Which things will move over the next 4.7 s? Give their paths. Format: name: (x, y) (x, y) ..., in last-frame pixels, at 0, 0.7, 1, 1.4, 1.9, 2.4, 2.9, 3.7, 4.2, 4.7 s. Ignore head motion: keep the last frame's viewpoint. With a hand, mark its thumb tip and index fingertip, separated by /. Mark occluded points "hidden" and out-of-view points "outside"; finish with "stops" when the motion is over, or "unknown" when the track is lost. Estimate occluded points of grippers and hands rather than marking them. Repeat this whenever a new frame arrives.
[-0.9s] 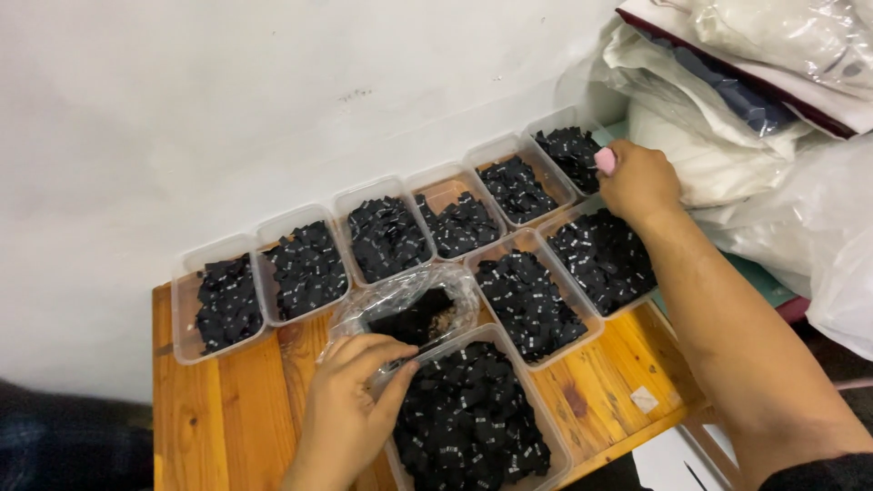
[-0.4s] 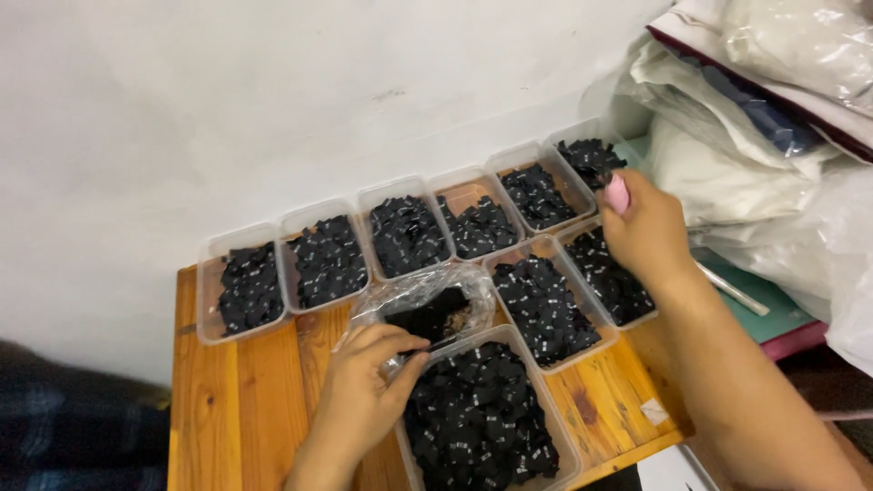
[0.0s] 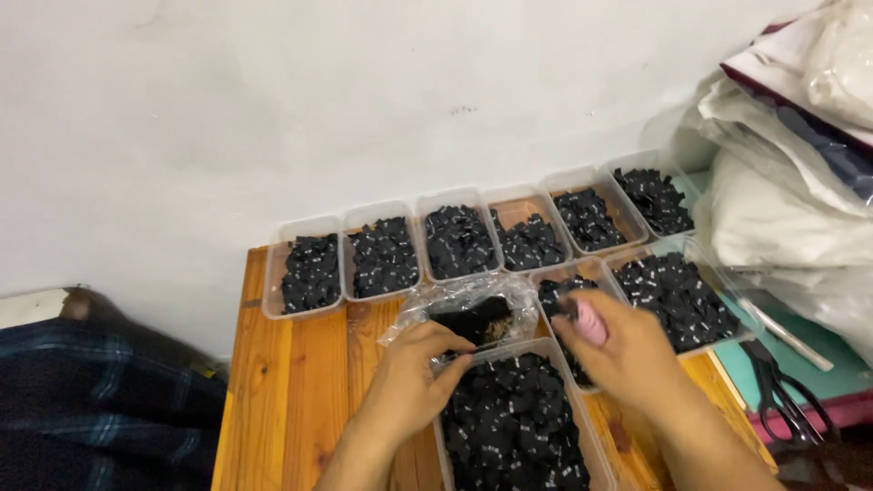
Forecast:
pink-handled thread snips: (587, 321) (579, 377) (583, 370) (579, 370) (570, 378) (558, 370) (562, 363) (529, 320) stops
small black fabric label: hidden hidden hidden hidden (520, 377) (518, 370) (522, 368) (503, 309) stops
left hand: (471, 357)/(475, 349) (475, 353)/(482, 345) (495, 385)/(511, 386) (510, 392)/(513, 394) (511, 388)/(524, 362) (513, 384)/(524, 355) (520, 379)/(523, 366) (487, 308)/(490, 304) stops
right hand: (561, 329)/(558, 303) (551, 381)/(545, 370) (555, 371)/(549, 362) (549, 374)/(543, 363) (540, 389)/(537, 381) (531, 378)/(535, 388) (531, 371)/(535, 385) (526, 324)/(522, 332) (521, 319)/(523, 326) (519, 323)/(520, 323)

